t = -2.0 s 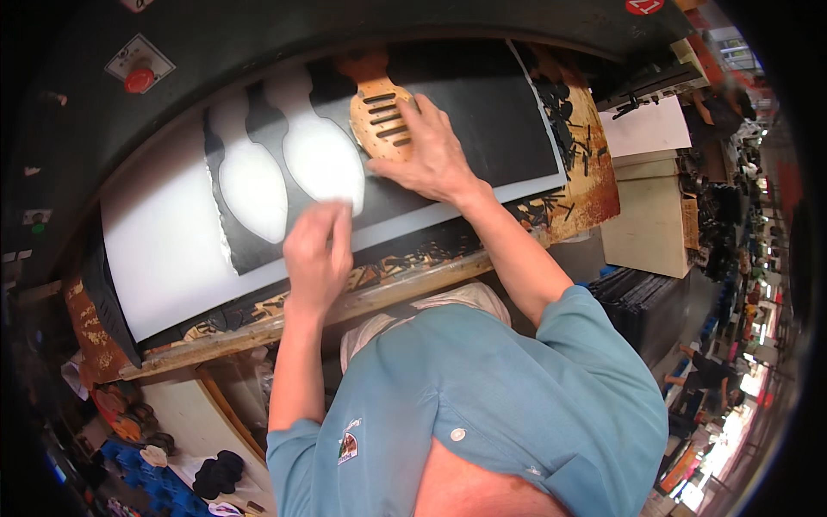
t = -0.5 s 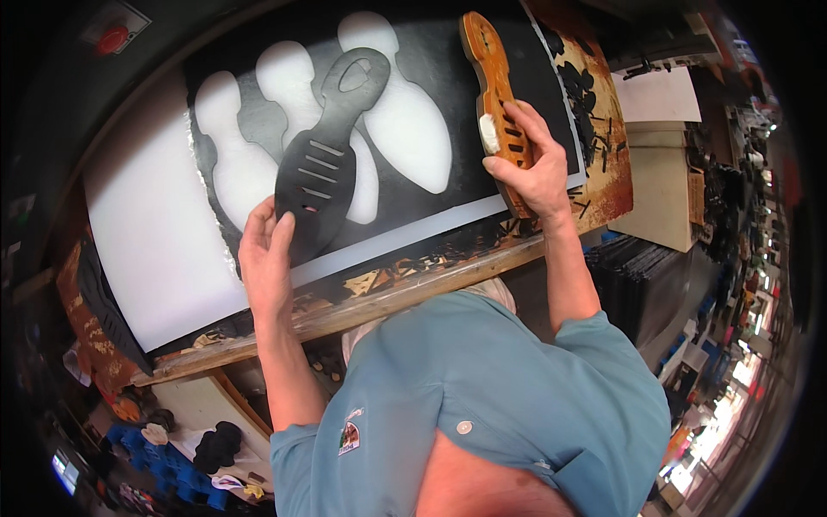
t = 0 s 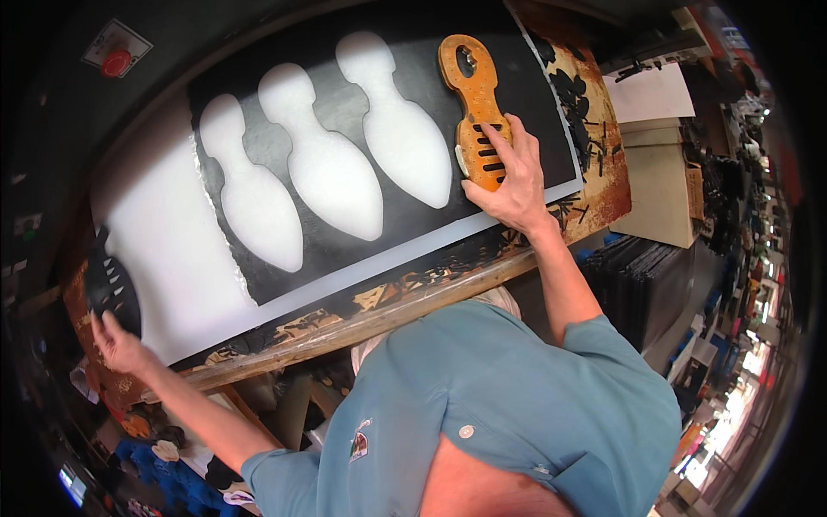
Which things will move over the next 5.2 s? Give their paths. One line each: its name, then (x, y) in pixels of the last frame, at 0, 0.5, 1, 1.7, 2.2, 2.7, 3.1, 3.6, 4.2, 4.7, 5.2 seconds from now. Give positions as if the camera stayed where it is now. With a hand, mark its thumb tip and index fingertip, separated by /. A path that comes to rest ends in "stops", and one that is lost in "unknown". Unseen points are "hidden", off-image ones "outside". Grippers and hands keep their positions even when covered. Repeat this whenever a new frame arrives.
orange wooden sole-shaped cutting die: (479, 116) (481, 106) (479, 119) (566, 263) (566, 263) (566, 263) (566, 263) (494, 99) (520, 120) (527, 115) (518, 100)
black slotted rubber sole: (111, 284) (104, 303) (118, 323) stops
black slotted rubber sole: hidden hidden hidden hidden hidden hidden hidden hidden hidden (363, 147) (349, 156)
sliding press table with white cutting board: (368, 239) (368, 239) (368, 239) (378, 211) (382, 211) (369, 202) (367, 204) (370, 230) stops
left hand: (105, 315)/(96, 309) (113, 334)/(105, 339) (316, 296)/(318, 287) (359, 282)/(355, 278) (367, 270)/(356, 273) (374, 275)/(362, 286) (383, 282)/(374, 293) (438, 185)/(430, 153) (481, 197)/(479, 168) (319, 223)/(311, 211) (309, 211)/(302, 198)
right hand: (471, 184)/(487, 127) (472, 172)/(483, 112) (464, 166)/(478, 110) (530, 122)/(534, 117) (512, 204)/(514, 207) (509, 209)/(512, 207) (512, 199)/(517, 189) (467, 165)/(470, 102) (514, 161)/(489, 114) (525, 162)/(526, 109) (425, 92)/(430, 60)

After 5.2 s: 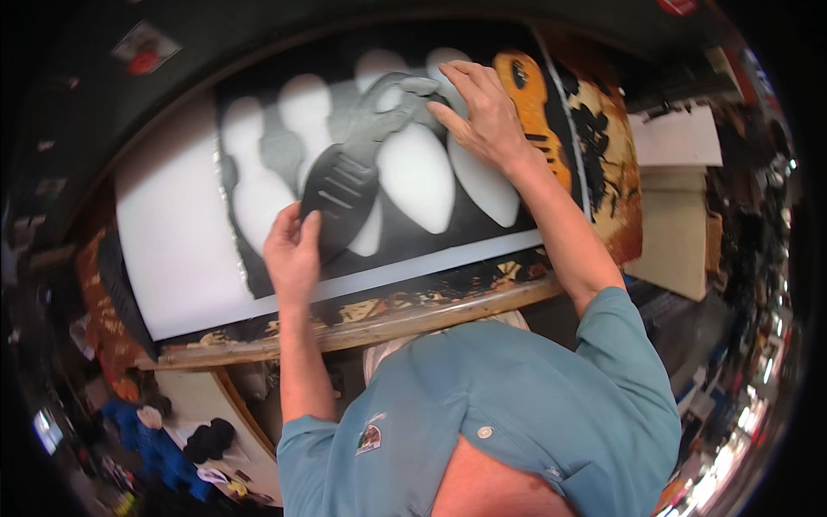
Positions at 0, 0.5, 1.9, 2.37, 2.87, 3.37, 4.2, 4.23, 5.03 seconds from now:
orange wooden sole-shaped cutting die: (538, 127) (521, 75) (536, 112) (556, 140) hidden hidden (537, 118) (534, 114) (595, 155)
black slotted rubber sole: (354, 165) (137, 240) (118, 287) stops
sliding press table with white cutting board: (375, 252) (375, 252) (375, 252) (396, 223) (421, 228) (430, 240) (468, 232) stops
left hand: (314, 214)/(310, 201) (138, 281)/(132, 278) (251, 250)/(244, 235) (385, 289)/(383, 294) (381, 277)/(370, 283) (392, 280)/(378, 287) (446, 261)/(442, 262) (460, 237)/(459, 232) (572, 250)/(562, 177)
right hand: (445, 109)/(453, 78) (499, 75)/(499, 74) (524, 171)/(555, 125) (562, 145)/(582, 130) (537, 235)/(539, 243) (518, 250)/(522, 252) (526, 164)/(561, 117) (520, 164)/(551, 113) (590, 184)/(573, 145)

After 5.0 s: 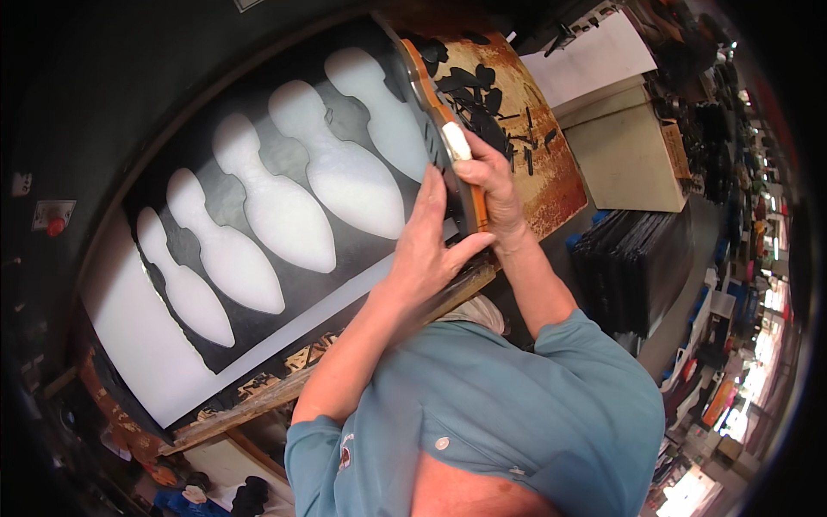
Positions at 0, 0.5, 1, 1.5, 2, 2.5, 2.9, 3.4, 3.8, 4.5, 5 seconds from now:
orange wooden sole-shaped cutting die: (450, 132) (496, 141) (521, 111) (455, 110) (448, 122) (448, 122) (494, 109) (461, 115) (465, 120) (473, 122) (476, 124)
black slotted rubber sole: (433, 140) (317, 160) (304, 180) (301, 241) (335, 249) (291, 261) (133, 397) (126, 398) stops
left hand: (478, 236)/(440, 164) (275, 225)/(291, 215) (266, 246)/(267, 227) (263, 301)/(263, 282) (329, 239)/(333, 200) (274, 258)/(278, 232) (132, 401)/(126, 398) (345, 289)/(313, 241) (357, 267)/(339, 260) (329, 118)/(326, 113) (401, 253)/(381, 238)
right hand: (461, 164)/(440, 126) (539, 155)/(490, 118) (572, 115)/(518, 93) (435, 149)/(451, 116) (334, 180)/(332, 147) (417, 90)/(405, 106) (512, 77)/(519, 68) (469, 145)/(487, 100) (457, 147)/(479, 99) (444, 148)/(467, 99) (449, 141)/(471, 96)

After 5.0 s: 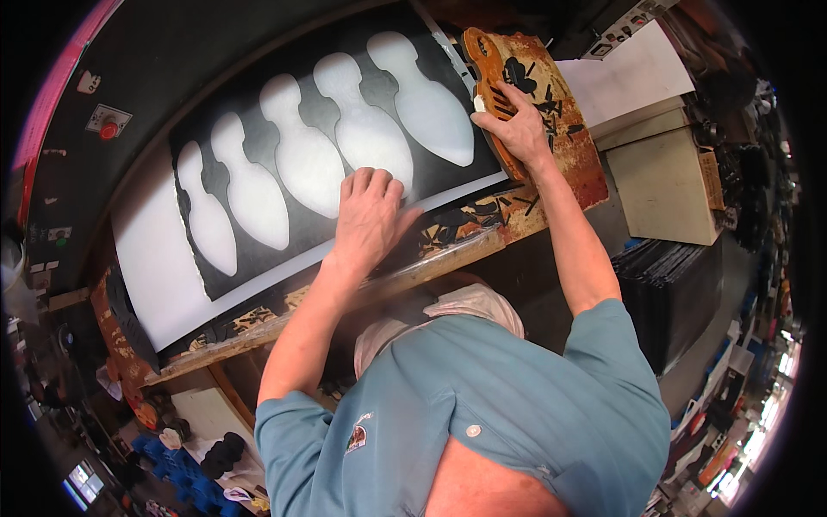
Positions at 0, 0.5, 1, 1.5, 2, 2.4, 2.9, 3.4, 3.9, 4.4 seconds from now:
orange wooden sole-shaped cutting die: (495, 98) (502, 103) (500, 105) (391, 138) (360, 145) (214, 188) (201, 193) (201, 206) (196, 233) hidden
large black rubber sheet: (336, 155) (350, 187) (361, 182) (316, 182) (278, 205) (270, 173) (241, 195) (277, 166) stops
sliding press table with white cutting board: (329, 239) (329, 239) (329, 239) (329, 239) (329, 239) (329, 239) (329, 239) (329, 239) (229, 294) (288, 290)
left hand: (414, 212)/(396, 193) (456, 341)/(439, 335) (494, 320)/(475, 322) (210, 248)/(197, 250) (228, 272)/(224, 275) (217, 252)/(211, 243) (219, 253)/(214, 245) (216, 261)/(211, 251) (281, 293)/(276, 300) (261, 270)/(246, 273)
right hand: (474, 117)/(501, 83) (485, 108)/(502, 82) (489, 108)/(506, 80) (404, 171)/(416, 115) (407, 211)/(395, 150) (268, 248)/(247, 189) (230, 242)/(212, 199) (247, 253)/(216, 212) (238, 212)/(228, 184) (381, 162)/(392, 167)

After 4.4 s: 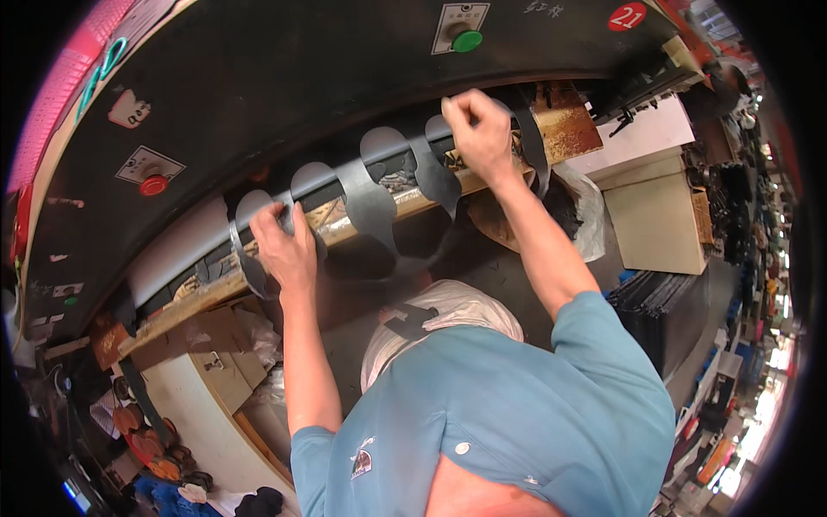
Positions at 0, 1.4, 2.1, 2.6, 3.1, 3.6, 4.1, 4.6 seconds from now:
orange wooden sole-shaped cutting die: hidden (249, 138) (280, 116) (304, 104) (331, 104) stops
black slotted rubber sole: hidden hidden hidden (254, 187) (259, 202) (282, 218) (141, 265) (110, 254)
sliding press table with white cutting board: (349, 187) (283, 210) stops
left hand: (293, 209)/(277, 208) (244, 197)/(238, 175) (323, 166)/(294, 142) (224, 210)/(231, 204) (222, 200)/(228, 195) (225, 203)/(261, 171) (122, 255)/(119, 244) (123, 253)/(117, 251)
right hand: (443, 106)/(449, 115) (267, 184)/(277, 129) (303, 147)/(300, 117) (329, 118)/(315, 105) (343, 157)/(337, 110) (255, 138)/(260, 136) (412, 40)/(406, 51) (345, 167)/(352, 107)

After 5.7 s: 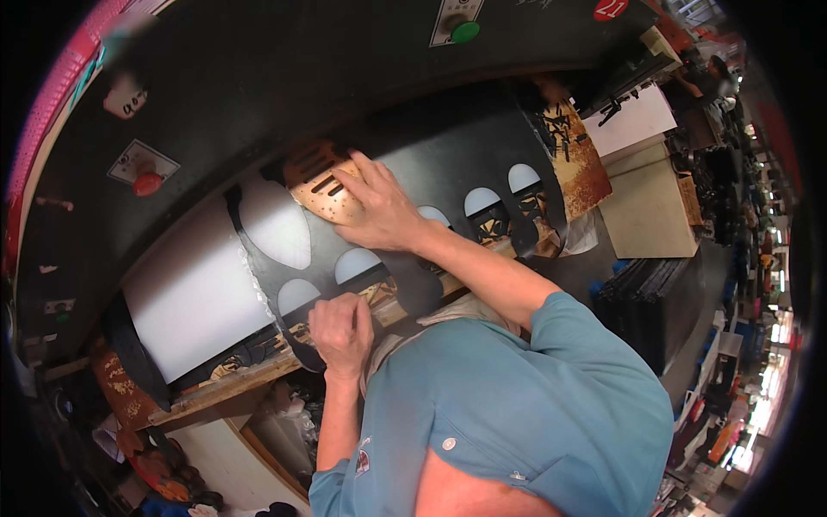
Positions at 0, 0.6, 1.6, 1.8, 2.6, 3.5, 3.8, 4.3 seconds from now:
orange wooden sole-shaped cutting die: (323, 178) hidden (327, 181) (327, 181) (358, 165) (367, 159) (393, 143) (390, 148)
black slotted rubber sole: hidden hidden hidden hidden hidden (277, 218) (287, 224) (312, 242)
sliding press table with white cutting board: (355, 265) (392, 267) (365, 266) (325, 276) stops
left hand: (358, 300)/(357, 301) (350, 283)/(345, 286) (394, 285)/(389, 284) (358, 274)/(353, 262) (383, 233)/(342, 196) (260, 278)/(258, 272) (273, 244)/(273, 234) (299, 269)/(312, 219)
right hand: (344, 223)/(338, 174) (477, 182)/(477, 183) (473, 191)/(470, 195) (374, 210)/(378, 168) (368, 198)/(355, 156) (390, 181)/(368, 152) (405, 199)/(400, 146) (297, 188)/(298, 182)

